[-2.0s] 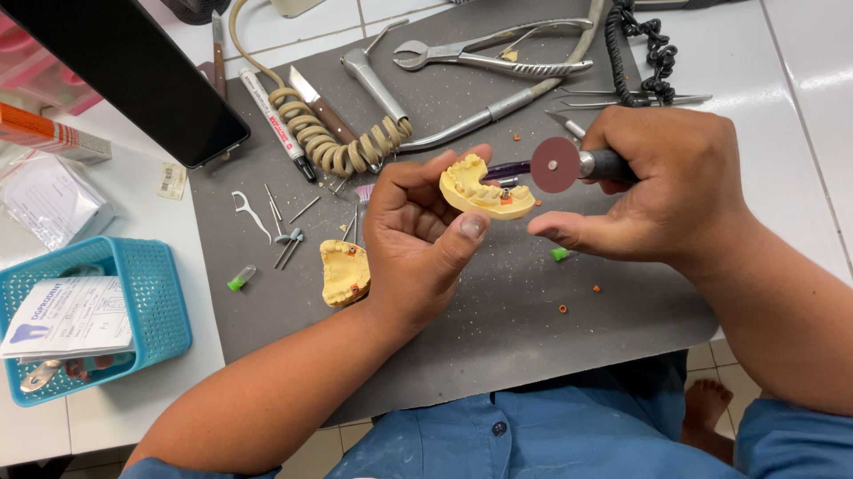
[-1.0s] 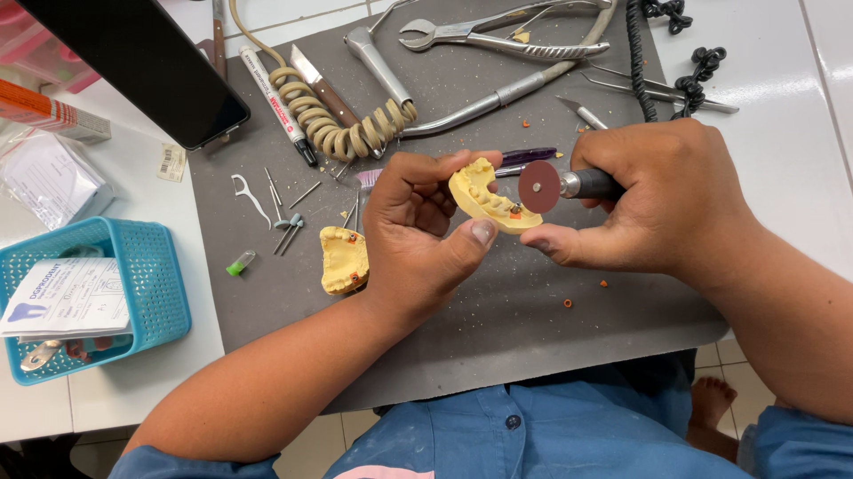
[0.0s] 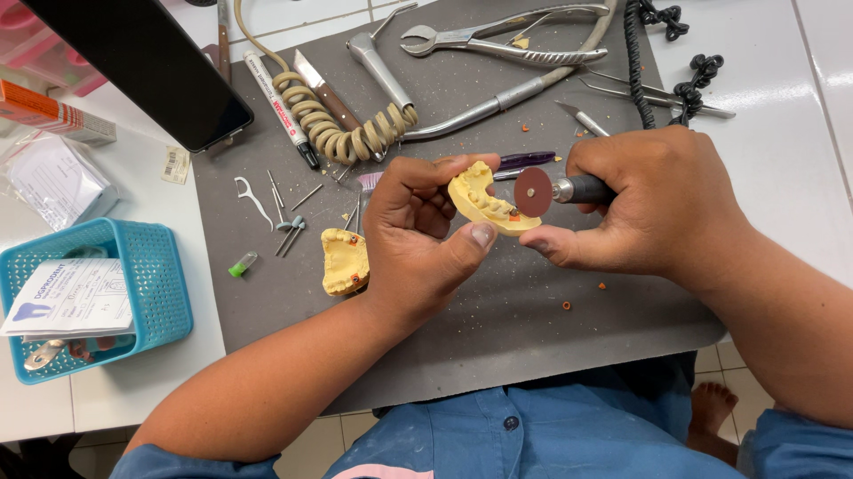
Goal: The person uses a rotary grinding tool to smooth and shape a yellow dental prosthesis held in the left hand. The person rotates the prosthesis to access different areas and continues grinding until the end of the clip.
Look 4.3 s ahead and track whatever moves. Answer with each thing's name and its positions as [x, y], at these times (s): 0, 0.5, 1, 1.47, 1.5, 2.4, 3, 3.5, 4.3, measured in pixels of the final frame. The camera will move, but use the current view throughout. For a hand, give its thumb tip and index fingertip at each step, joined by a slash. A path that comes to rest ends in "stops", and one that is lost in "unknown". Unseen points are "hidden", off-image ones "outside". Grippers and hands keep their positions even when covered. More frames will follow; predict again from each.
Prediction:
rotary grinding tool with red disc: [574, 190] [574, 186] [572, 185] [565, 185] [564, 185] [560, 187] [559, 190] stops
right hand: [527, 251]/[597, 209] [527, 246]/[599, 205] [525, 244]/[595, 198] [523, 242]/[588, 200] [523, 242]/[588, 199] [519, 245]/[583, 203] stops

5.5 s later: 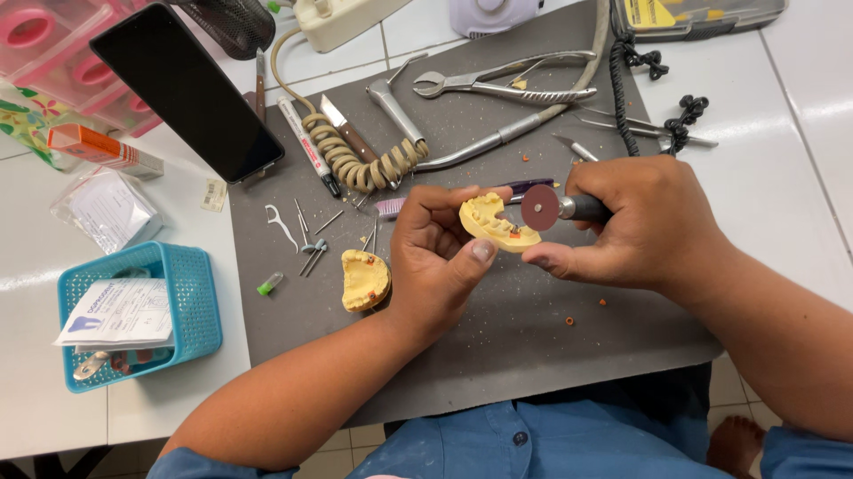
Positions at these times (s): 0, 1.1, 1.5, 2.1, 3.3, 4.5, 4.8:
rotary grinding tool with red disc: [576, 208] [572, 211] [576, 209] [573, 207] [573, 208] [560, 220] [560, 221]

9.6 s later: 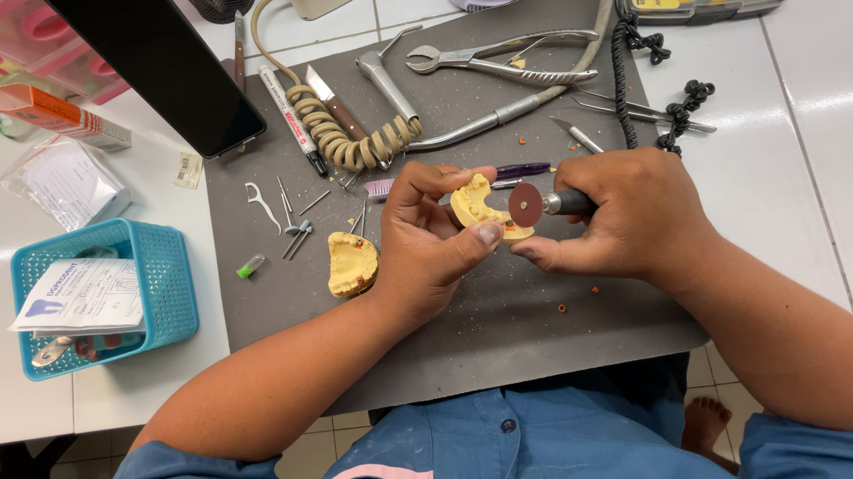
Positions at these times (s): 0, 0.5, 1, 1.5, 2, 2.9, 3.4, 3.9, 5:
rotary grinding tool with red disc: [562, 202] [561, 205] [561, 205] [560, 205] [560, 204] [564, 190] [580, 180] [583, 184] [590, 200]
left hand: [491, 231]/[464, 183] [488, 235]/[458, 190] [484, 231]/[460, 187] [488, 232]/[461, 186] [486, 232]/[460, 186] [460, 210]/[459, 164] [453, 209]/[463, 159] [427, 190]/[462, 149] [458, 193]/[495, 167]
right hand: [520, 255]/[579, 211] [517, 259]/[579, 215] [518, 260]/[575, 212] [517, 257]/[577, 216] [517, 259]/[573, 216] [523, 243]/[587, 208] [532, 226]/[584, 192] [524, 235]/[585, 194] [522, 260]/[584, 204]

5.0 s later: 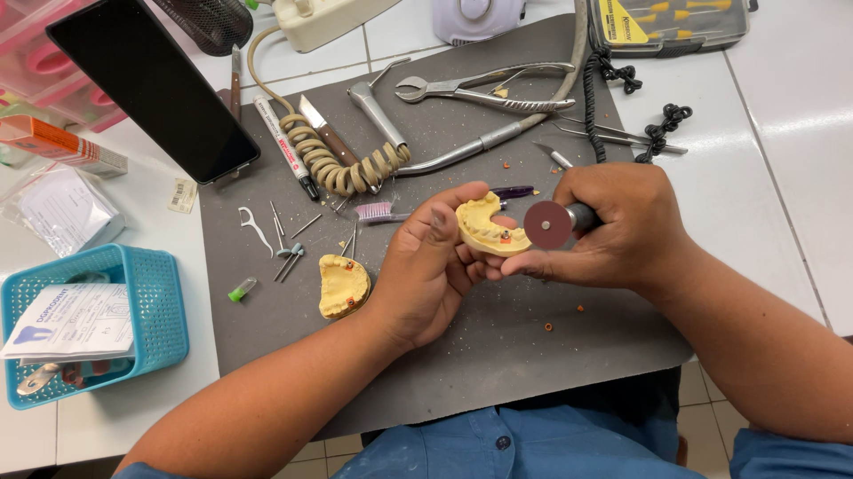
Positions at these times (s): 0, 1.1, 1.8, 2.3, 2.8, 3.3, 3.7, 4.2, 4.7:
rotary grinding tool with red disc: [574, 218] [550, 217] [549, 221] [550, 220] [552, 220] stops
left hand: [449, 213]/[483, 188] [480, 252]/[451, 196] [481, 257]/[454, 199] [484, 256]/[456, 198] [484, 255]/[456, 197] [485, 254]/[458, 196] stops

